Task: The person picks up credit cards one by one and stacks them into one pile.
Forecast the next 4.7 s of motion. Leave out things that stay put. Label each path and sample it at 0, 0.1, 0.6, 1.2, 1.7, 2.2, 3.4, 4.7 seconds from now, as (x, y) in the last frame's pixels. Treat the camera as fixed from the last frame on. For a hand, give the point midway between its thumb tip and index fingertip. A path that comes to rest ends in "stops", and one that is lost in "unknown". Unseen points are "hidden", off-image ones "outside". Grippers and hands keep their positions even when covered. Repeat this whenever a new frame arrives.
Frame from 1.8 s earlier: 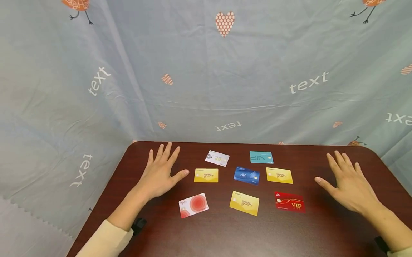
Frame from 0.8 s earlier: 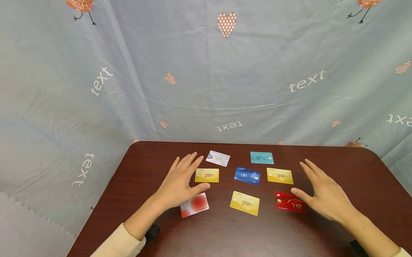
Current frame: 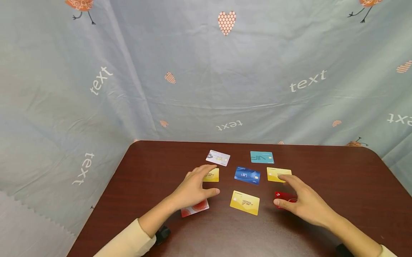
left hand: (209, 177) (210, 177) (216, 183) (220, 191) (224, 197) (224, 197) (223, 198) (223, 203)
right hand: (266, 187) (265, 187) (257, 197) (250, 202) stops

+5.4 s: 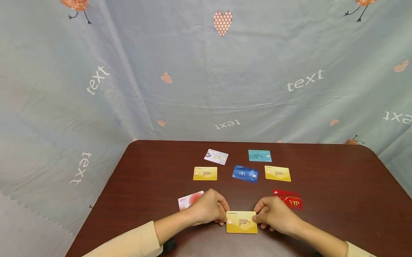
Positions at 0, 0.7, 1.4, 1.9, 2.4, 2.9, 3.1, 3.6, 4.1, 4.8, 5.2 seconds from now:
left hand: (218, 216) (217, 223) (218, 222) (218, 221) (217, 209) (204, 194) (195, 188) (178, 187) (170, 189) (170, 199) (171, 203)
right hand: (244, 216) (244, 221) (244, 222) (245, 222) (240, 209) (238, 199) (236, 195) (223, 190) (208, 191) (196, 195) (195, 196)

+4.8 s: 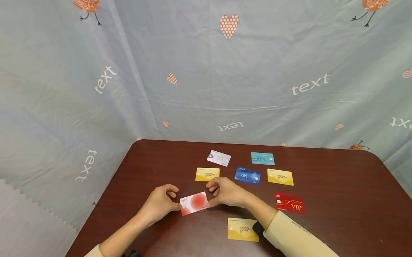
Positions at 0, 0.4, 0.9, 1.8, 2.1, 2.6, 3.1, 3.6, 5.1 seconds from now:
white card with red circles: (194, 203) (194, 204) (194, 204) (194, 203) (193, 202) (193, 202) (194, 199) (199, 198) (224, 205)
left hand: (172, 199) (173, 202) (175, 205) (175, 206) (175, 206) (174, 205) (174, 198) (180, 195) (206, 198)
right hand: (198, 196) (197, 196) (196, 200) (195, 201) (195, 201) (195, 197) (196, 192) (202, 190) (227, 197)

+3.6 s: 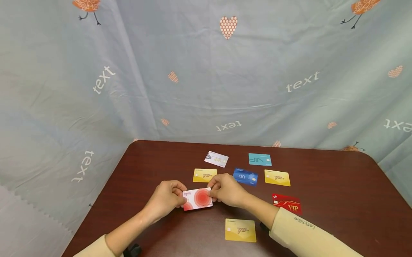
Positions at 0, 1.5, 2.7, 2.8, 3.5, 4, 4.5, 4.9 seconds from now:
white card with red circles: (198, 199) (223, 204) (240, 218) (241, 218) (242, 222) (241, 226) (239, 229) (240, 230)
left hand: (178, 196) (204, 199) (219, 211) (220, 211) (222, 215) (221, 218) (220, 222) (220, 224)
right hand: (200, 191) (225, 198) (243, 211) (244, 211) (244, 215) (242, 219) (239, 225) (240, 226)

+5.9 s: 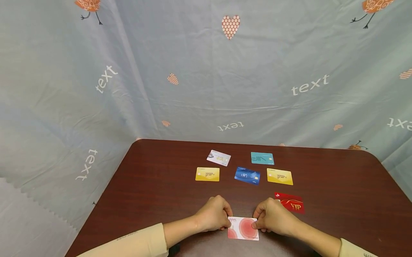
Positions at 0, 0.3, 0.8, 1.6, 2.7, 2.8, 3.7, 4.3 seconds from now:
left hand: (221, 222) (221, 222) (221, 222) (221, 222) (232, 197) (236, 196) (258, 190) (262, 188)
right hand: (243, 224) (243, 223) (243, 224) (243, 223) (260, 206) (264, 204) (288, 197) (293, 195)

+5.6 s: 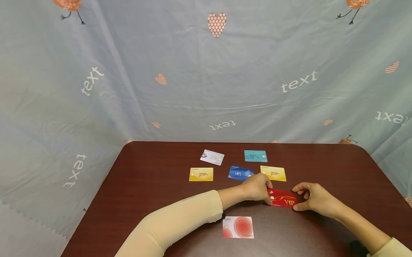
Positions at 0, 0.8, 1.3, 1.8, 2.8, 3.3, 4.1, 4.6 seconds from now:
red VIP card: (283, 198) (283, 200) (283, 199) (283, 199) (276, 194) (269, 195) (261, 198) (254, 201)
left hand: (262, 197) (261, 199) (261, 198) (260, 194) (255, 189) (249, 189) (240, 192) (235, 194)
right hand: (283, 198) (283, 201) (282, 199) (283, 194) (276, 189) (270, 190) (261, 192) (256, 195)

